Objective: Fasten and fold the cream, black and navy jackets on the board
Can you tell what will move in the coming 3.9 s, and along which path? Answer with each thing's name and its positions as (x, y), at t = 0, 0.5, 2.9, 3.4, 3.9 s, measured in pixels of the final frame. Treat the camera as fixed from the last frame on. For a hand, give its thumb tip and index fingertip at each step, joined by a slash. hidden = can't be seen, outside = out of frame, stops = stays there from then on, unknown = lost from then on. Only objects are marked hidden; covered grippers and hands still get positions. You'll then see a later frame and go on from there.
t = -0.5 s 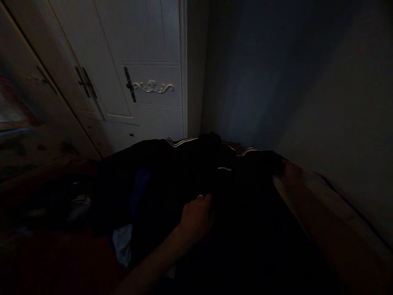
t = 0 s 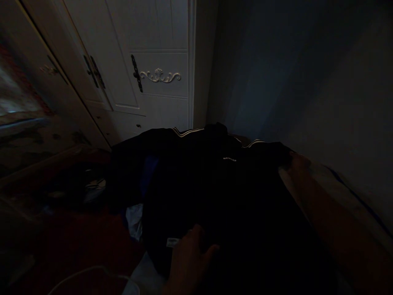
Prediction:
black jacket with white shoulder stripes: (216, 196) (215, 197) (209, 186) (210, 188) (210, 183)
left hand: (211, 244)/(203, 238) (185, 226)/(186, 228) (220, 163)/(215, 156) stops

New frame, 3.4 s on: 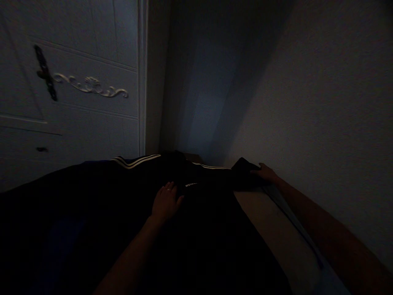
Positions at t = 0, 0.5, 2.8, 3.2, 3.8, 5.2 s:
black jacket with white shoulder stripes: (172, 229) (173, 227) (178, 235) (179, 232) (183, 227) (168, 240)
left hand: (182, 197)/(176, 187) (181, 196)/(176, 187) (208, 174)/(204, 175) (204, 162)/(203, 167) (213, 161)/(208, 162) outside
right hand: (253, 171)/(258, 167) (295, 112)/(295, 113) (222, 182)/(219, 173) (233, 181)/(231, 184) (231, 181)/(226, 181) (144, 221)/(134, 200)

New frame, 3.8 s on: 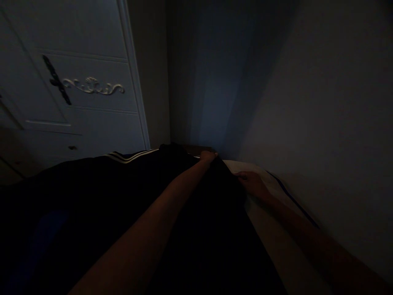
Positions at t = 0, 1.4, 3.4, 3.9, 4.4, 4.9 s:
black jacket with white shoulder stripes: (181, 225) (147, 243) (129, 264) (158, 246) (171, 248) (168, 244)
left hand: (218, 154)/(213, 156) outside (75, 252)/(112, 228) (68, 236)/(53, 204) (69, 214)/(79, 190) (116, 186)/(110, 181)
right hand: (238, 178)/(231, 177) (120, 221)/(116, 198) (164, 170)/(158, 174) (147, 221)/(165, 191) (184, 223)/(194, 209) (200, 279)/(202, 236)

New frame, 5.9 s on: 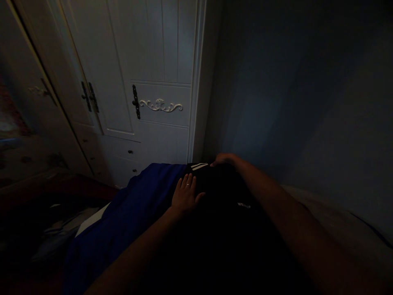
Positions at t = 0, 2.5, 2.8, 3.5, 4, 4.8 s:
black jacket with white shoulder stripes: (218, 234) (223, 239) (219, 238) (224, 237) (225, 243) (242, 283)

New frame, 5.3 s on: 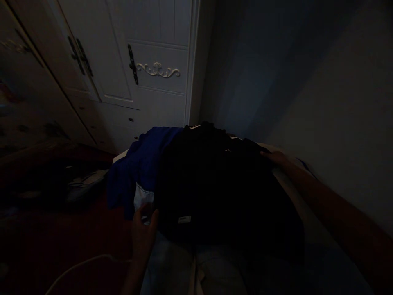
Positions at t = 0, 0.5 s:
left hand: (158, 209)/(150, 205) (170, 225)/(160, 221)
right hand: (259, 153)/(265, 159) (285, 193)/(282, 192)

